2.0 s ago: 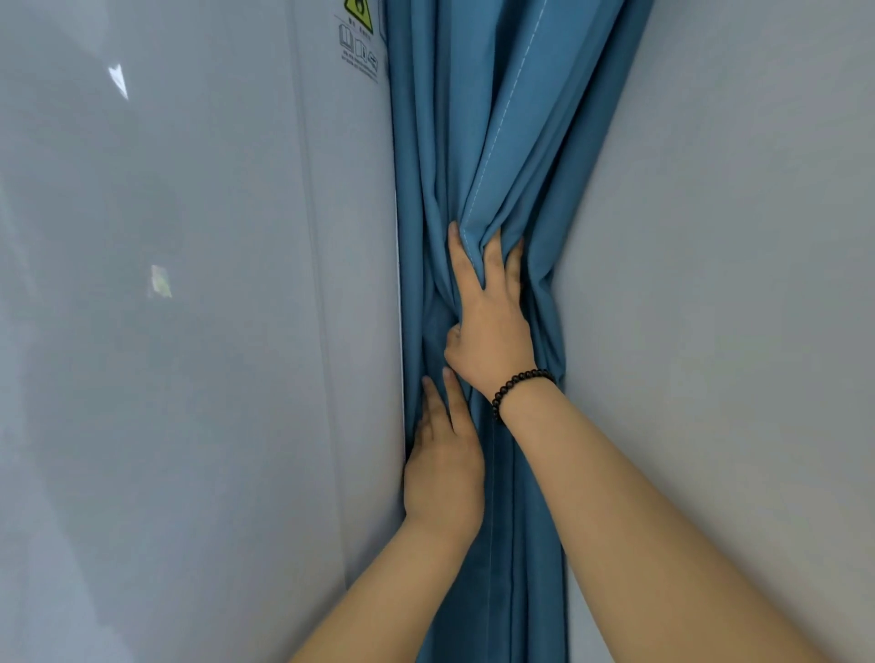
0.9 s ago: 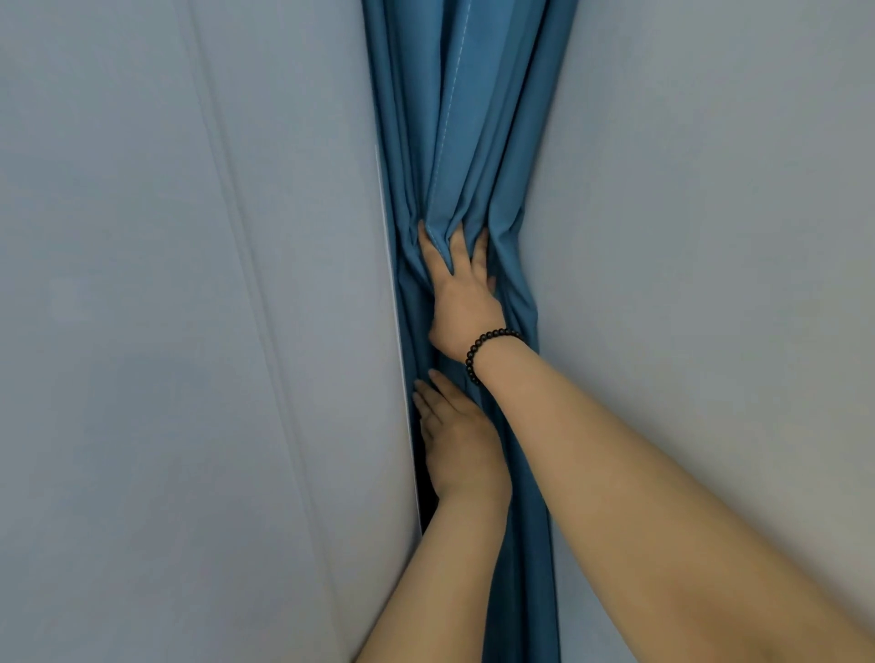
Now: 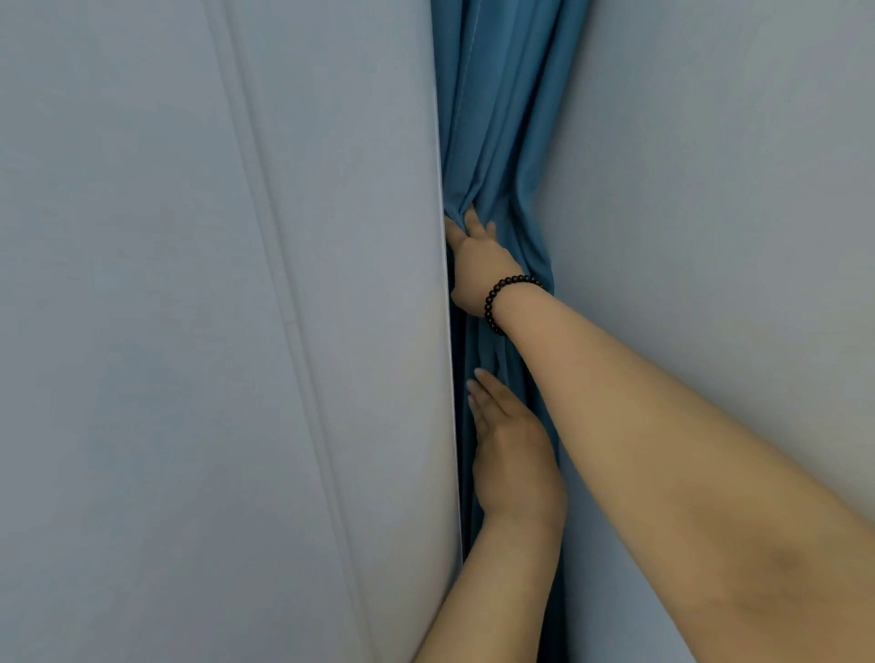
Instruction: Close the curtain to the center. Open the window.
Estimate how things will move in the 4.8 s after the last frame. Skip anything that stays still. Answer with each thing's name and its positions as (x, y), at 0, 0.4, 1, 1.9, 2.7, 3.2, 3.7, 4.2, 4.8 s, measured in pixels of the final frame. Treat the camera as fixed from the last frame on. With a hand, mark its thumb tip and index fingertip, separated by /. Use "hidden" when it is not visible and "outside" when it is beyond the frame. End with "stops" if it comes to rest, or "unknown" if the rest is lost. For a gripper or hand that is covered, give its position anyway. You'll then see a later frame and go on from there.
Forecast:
blue curtain: (492, 198) (515, 223) (622, 368) hidden hidden hidden hidden hidden hidden
left hand: (530, 437)/(485, 391) (589, 520)/(511, 430) outside/(524, 595) unknown
right hand: (474, 283)/(446, 205) (490, 319)/(459, 218) (516, 451)/(528, 320) unknown

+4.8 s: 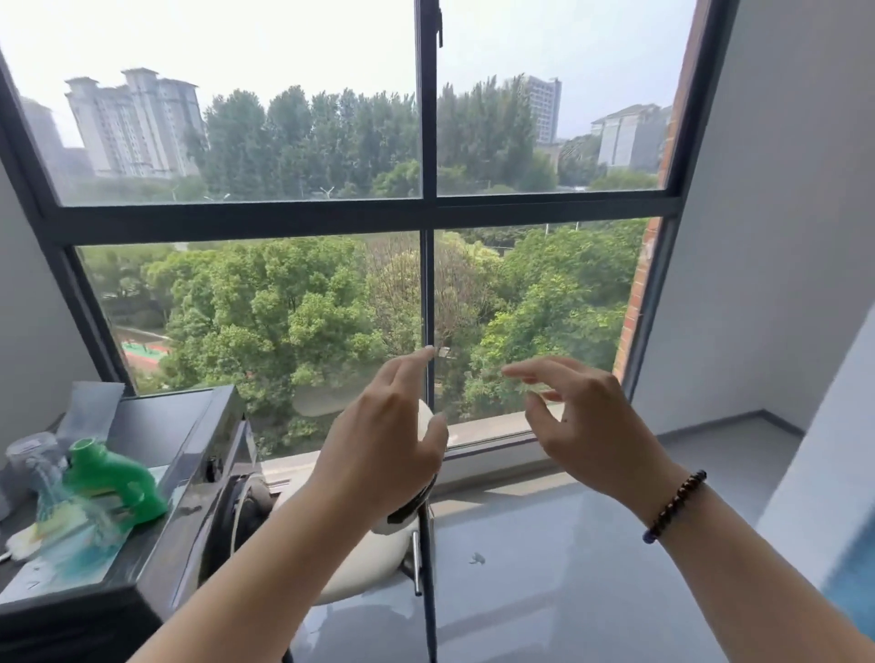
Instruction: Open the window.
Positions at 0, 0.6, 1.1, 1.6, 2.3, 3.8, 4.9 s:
left hand: (448, 406)/(432, 333) (560, 371)/(541, 314) (534, 308)/(513, 267) (508, 275)/(494, 243) (505, 218)/(490, 191) (461, 135)/(456, 108) (438, 105)/(432, 75)
right hand: (529, 397)/(504, 375) (663, 389)/(649, 353) (587, 300)/(589, 274) (534, 265)/(538, 242) (529, 215)/(524, 198) (485, 131)/(478, 113) (457, 81)/(456, 56)

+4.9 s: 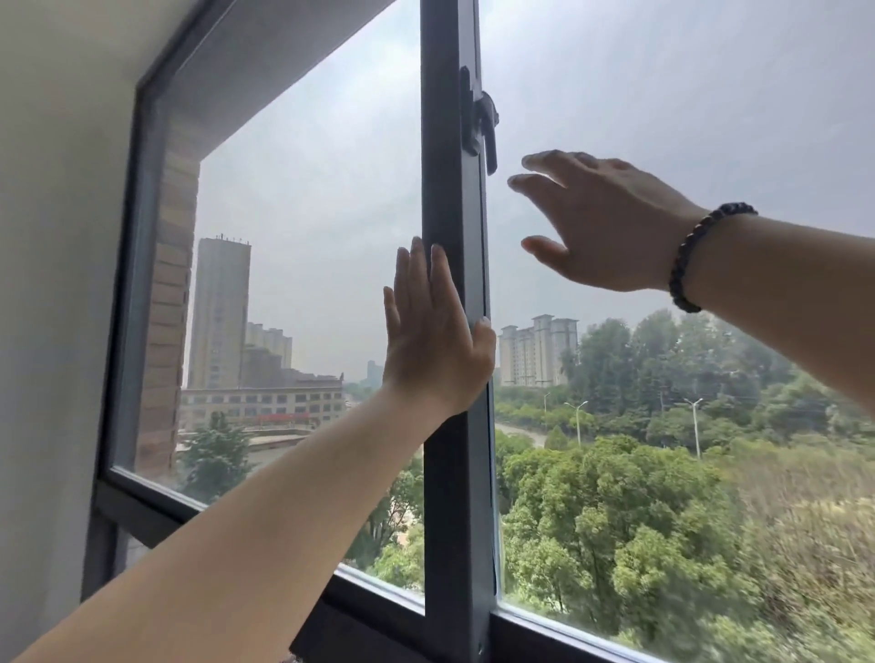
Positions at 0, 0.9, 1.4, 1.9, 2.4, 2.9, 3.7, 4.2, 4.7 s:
black window latch handle: (489, 128) (492, 120) (500, 126) (500, 133) (472, 107) (489, 83) (493, 89) (493, 89) hidden
left hand: (478, 316)/(434, 242) (480, 239)/(427, 174) (488, 237)/(445, 173) (494, 239)/(453, 174) (477, 235)/(434, 168) (475, 235)/(433, 171) (536, 231)/(486, 155) outside unknown
right hand: (526, 234)/(521, 172) (521, 170)/(508, 150) (509, 153)/(497, 133) (493, 148)/(515, 120) (443, 50)/(467, 86) (484, 54)/(486, 73) (579, 87)/(549, 74) outside unknown

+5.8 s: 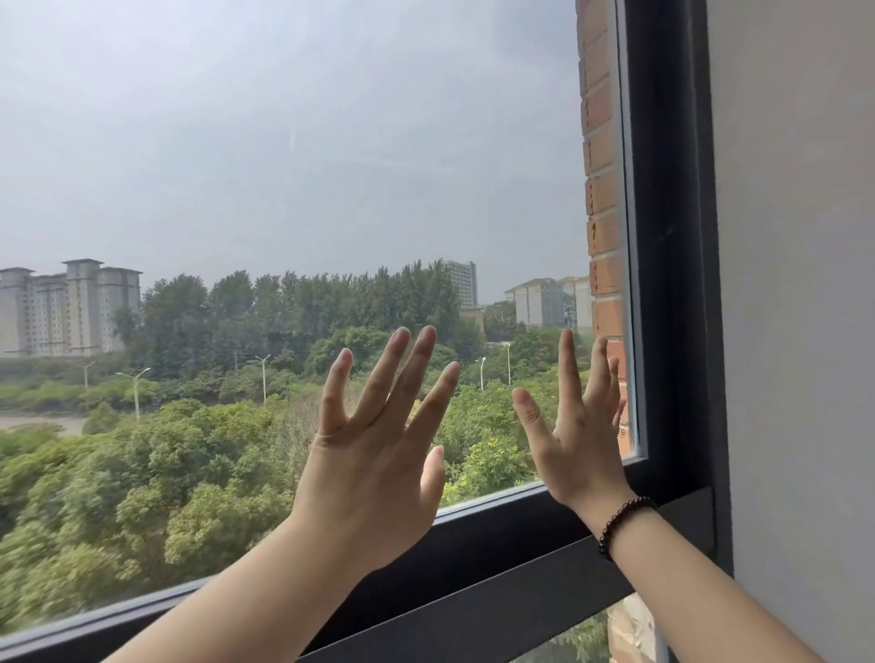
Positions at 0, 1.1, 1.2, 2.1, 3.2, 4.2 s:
black-framed sliding window pane: (328, 239) (153, 270) (139, 272) (60, 258) outside outside
left hand: (439, 457)/(439, 370) (272, 492)/(248, 369) (269, 499)/(247, 370) (227, 496)/(226, 386) (143, 515)/(139, 372) (14, 615)/(55, 480)
right hand: (522, 390)/(569, 328) (382, 428)/(448, 353) (369, 432)/(437, 355) (313, 399)/(358, 321) (346, 362)/(433, 300) (169, 417)/(232, 340)

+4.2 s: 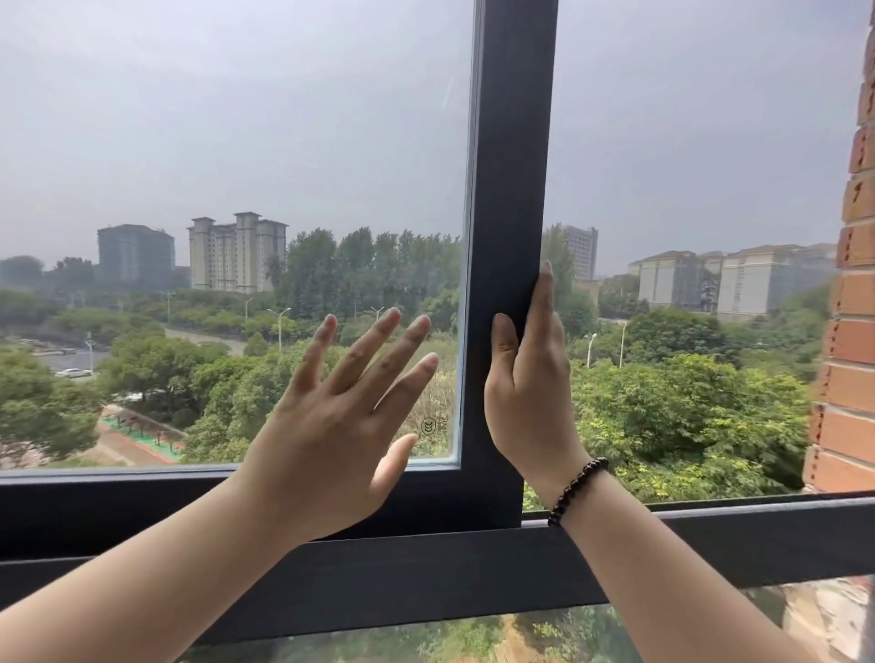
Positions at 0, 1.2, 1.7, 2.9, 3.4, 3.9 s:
black-framed sliding window pane: (246, 226) outside outside outside outside outside
left hand: (409, 437)/(422, 356) (71, 467)/(90, 376) outside outside outside outside
right hand: (496, 323)/(540, 269) (167, 331)/(204, 238) outside/(18, 214) outside outside outside

